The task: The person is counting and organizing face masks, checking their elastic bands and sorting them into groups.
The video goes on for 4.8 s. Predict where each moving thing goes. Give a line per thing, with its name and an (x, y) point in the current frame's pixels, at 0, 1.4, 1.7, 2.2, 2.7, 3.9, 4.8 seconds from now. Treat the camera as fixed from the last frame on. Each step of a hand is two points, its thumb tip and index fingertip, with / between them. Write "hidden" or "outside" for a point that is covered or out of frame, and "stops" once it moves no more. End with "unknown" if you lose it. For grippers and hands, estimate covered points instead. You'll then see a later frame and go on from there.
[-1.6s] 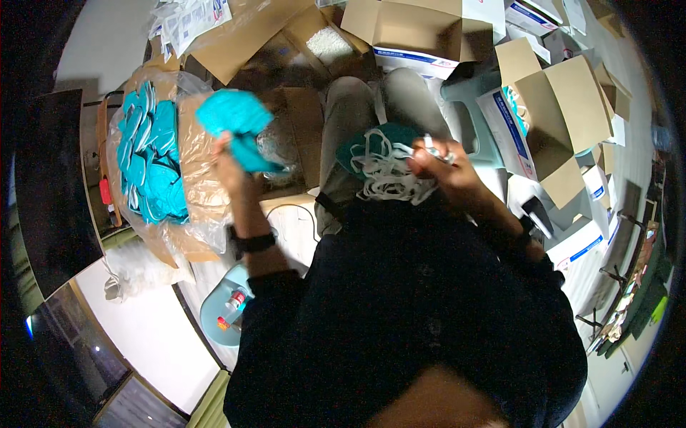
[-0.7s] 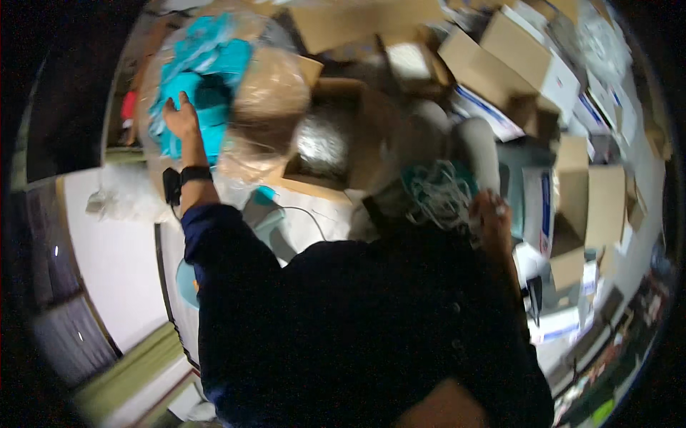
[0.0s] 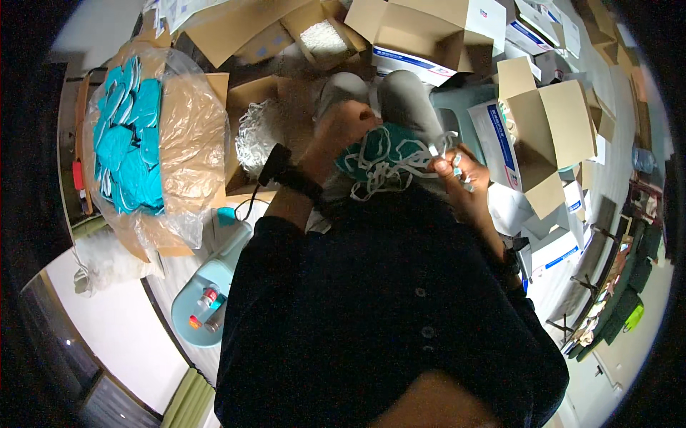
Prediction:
teal folded face mask: (377, 148) (384, 104) (428, 105) (412, 117) (416, 117) (383, 92) (423, 107)
bunch of white elastic bands: (429, 160) (399, 138) (401, 139) (416, 150) hidden hidden (414, 145)
left hand: (375, 120)/(368, 117) (374, 100)/(358, 91) (394, 125)/(389, 109) (389, 113)/(386, 113) (384, 109)/(386, 112) (354, 100)/(351, 100) (374, 111)/(378, 97)
right hand: (436, 162)/(437, 168) (373, 148)/(382, 119) (380, 144)/(383, 121) (415, 115)/(415, 119) (419, 117)/(416, 130) (404, 126)/(402, 131) (421, 87)/(406, 98)

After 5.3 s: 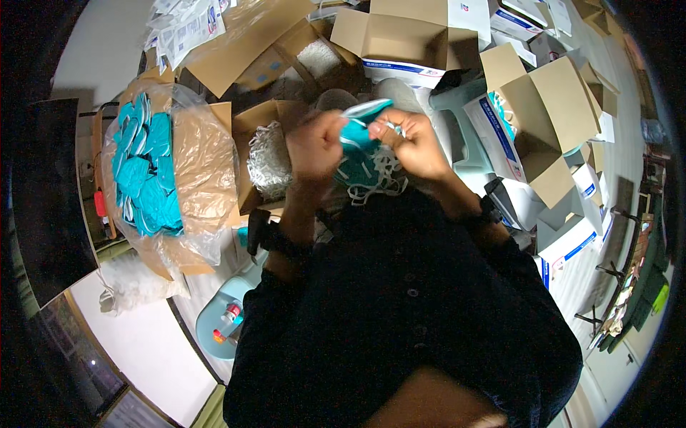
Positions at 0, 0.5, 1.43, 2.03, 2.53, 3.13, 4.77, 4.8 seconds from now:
teal folded face mask: (362, 123) (337, 106) (161, 153) (134, 141) stops
teal folded face mask: (361, 171) (361, 171) (361, 171) (354, 163) (362, 131) (337, 132) (360, 124) (365, 123)
bunch of white elastic bands: (389, 155) (362, 137) (391, 180) (393, 177) (384, 157) (418, 142) (385, 144) (385, 144)
left hand: (341, 122)/(339, 117) (325, 112)/(325, 114) (191, 170)/(193, 165) (340, 160)/(333, 160) (369, 145)/(363, 136) (338, 147)/(334, 145) (362, 144)/(349, 138) (362, 145)/(350, 141)
right hand: (375, 128)/(376, 135) (352, 137)/(354, 128) (407, 141)/(404, 157) (382, 154)/(378, 146) (369, 140)/(368, 143) (415, 110)/(418, 110) (358, 136)/(360, 135) (359, 136)/(361, 136)

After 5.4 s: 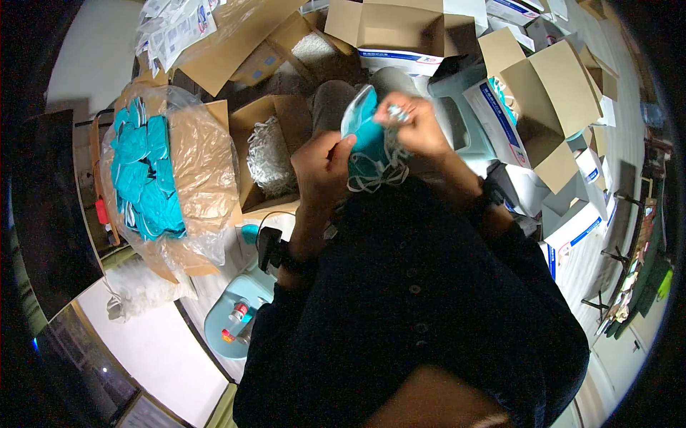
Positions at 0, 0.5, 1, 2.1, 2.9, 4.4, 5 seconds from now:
teal folded face mask: (362, 123) (324, 107) (277, 119) hidden hidden hidden hidden
teal folded face mask: (373, 169) (373, 169) (373, 169) (334, 95) (361, 129) (346, 100) (345, 134)
bunch of white elastic bands: (396, 128) (368, 127) (401, 122) (389, 127) (390, 126) (370, 127) (381, 153)
left hand: (345, 138)/(342, 144) (327, 121)/(327, 129) (280, 139)/(276, 157) (323, 122)/(315, 124) (349, 130)/(345, 125) (337, 126)/(338, 122) (321, 124)/(322, 129)
right hand: (381, 119)/(385, 116) (343, 135)/(348, 124) (399, 99)/(397, 96) (374, 123)/(376, 119) (378, 112)/(376, 114) (350, 125)/(351, 119) (365, 145)/(374, 147)

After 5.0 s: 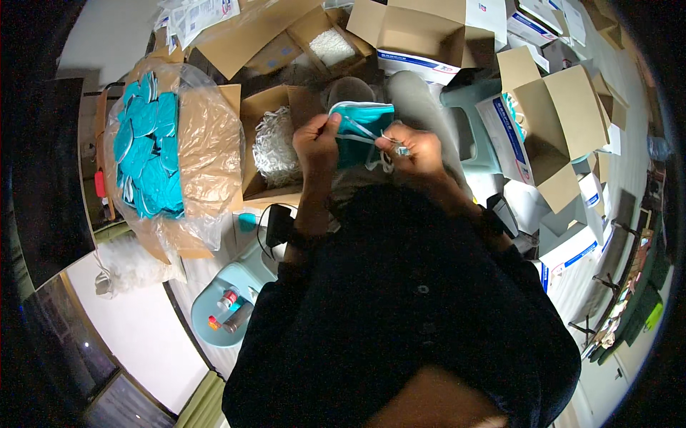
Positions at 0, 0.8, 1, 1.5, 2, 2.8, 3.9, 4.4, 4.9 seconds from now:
teal folded face mask: (361, 128) (340, 140) (352, 143) (163, 165) hidden hidden hidden hidden hidden
bunch of white elastic bands: (394, 152) (366, 146) (375, 145) (395, 142) (354, 142) (300, 144) hidden hidden hidden
bundle of teal masks with white straps: (513, 116) hidden hidden hidden hidden hidden (504, 113) (496, 118) (489, 117)
open cardboard box with blue label: (541, 128) (541, 128) (541, 128) (541, 128) (541, 128) (541, 128) (541, 128) (533, 116) (526, 113)
left hand: (337, 116)/(337, 121) (334, 131)/(336, 135) (340, 140)/(341, 142) (151, 177)/(155, 171) (232, 150)/(237, 146) (319, 191)/(320, 187) (314, 158)/(311, 144) stops
right hand: (379, 142)/(388, 145) (346, 143)/(351, 140) (353, 141)/(356, 141) (394, 104)/(391, 112) (402, 180)/(396, 170) (316, 133)/(315, 131) (491, 125)/(508, 120) (488, 121)/(498, 117) (480, 120)/(493, 111)

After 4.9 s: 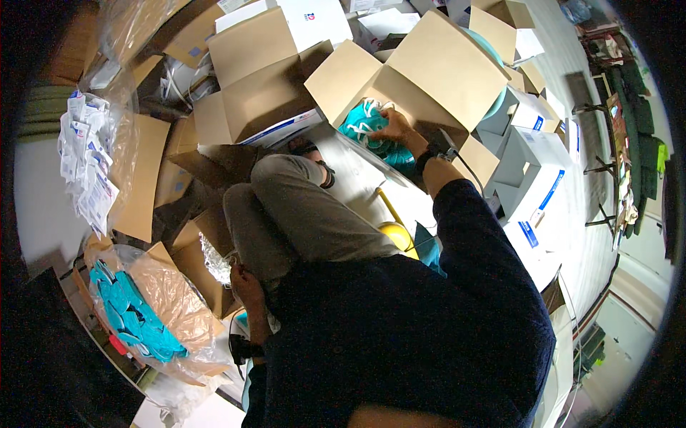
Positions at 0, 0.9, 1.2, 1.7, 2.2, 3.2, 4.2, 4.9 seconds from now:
bundle of teal masks with white straps: (373, 131) (394, 113) (416, 97) (268, 242) (285, 270) (255, 299) stops
teal face mask with white straps: hidden hidden hidden hidden (257, 224) (194, 242) (208, 239) (227, 255)
open cardboard box with blue label: (405, 105) (403, 107) (405, 122) stops
left hand: (243, 270)/(240, 264) (245, 269)/(240, 261) (246, 266)/(241, 259) (200, 235)/(207, 213) (256, 233)/(241, 219) (189, 256)/(191, 250) (208, 228)/(211, 226) (247, 242)/(260, 237)
right hand: (369, 137)/(380, 114) (407, 101)/(408, 90) (432, 79)/(440, 71) (302, 197)/(307, 179) (307, 236)/(306, 227) (289, 230)/(286, 221) (262, 243)/(264, 260) (243, 234)/(235, 238)

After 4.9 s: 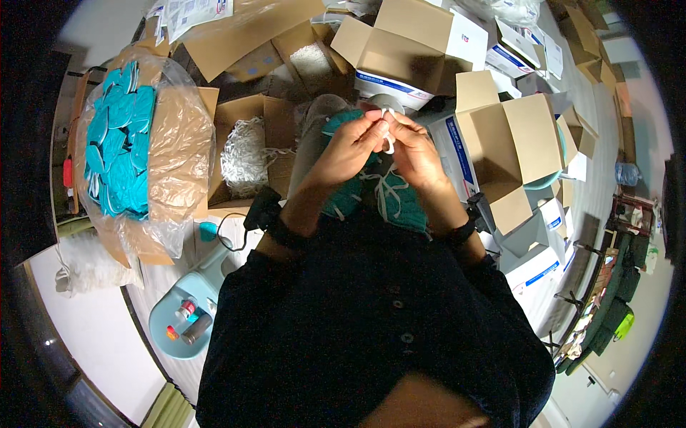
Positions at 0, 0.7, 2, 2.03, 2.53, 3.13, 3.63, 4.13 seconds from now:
teal face mask with white straps: (348, 123) (369, 131) (371, 123) (372, 123) (427, 92) (405, 125) (434, 94) (420, 89)
left hand: (386, 125)/(393, 132) (399, 138)/(399, 155) (370, 145)/(389, 155) (370, 145)/(390, 154) (373, 172)/(360, 184) (386, 145)/(384, 164) (393, 133)/(384, 125) (421, 141)/(422, 135)
right hand: (392, 116)/(374, 115) (424, 105)/(405, 99) (427, 79)/(402, 70) (429, 80)/(404, 70) (467, 89)/(447, 82) (452, 142)/(432, 134) (455, 111)/(455, 103) (440, 98)/(436, 96)

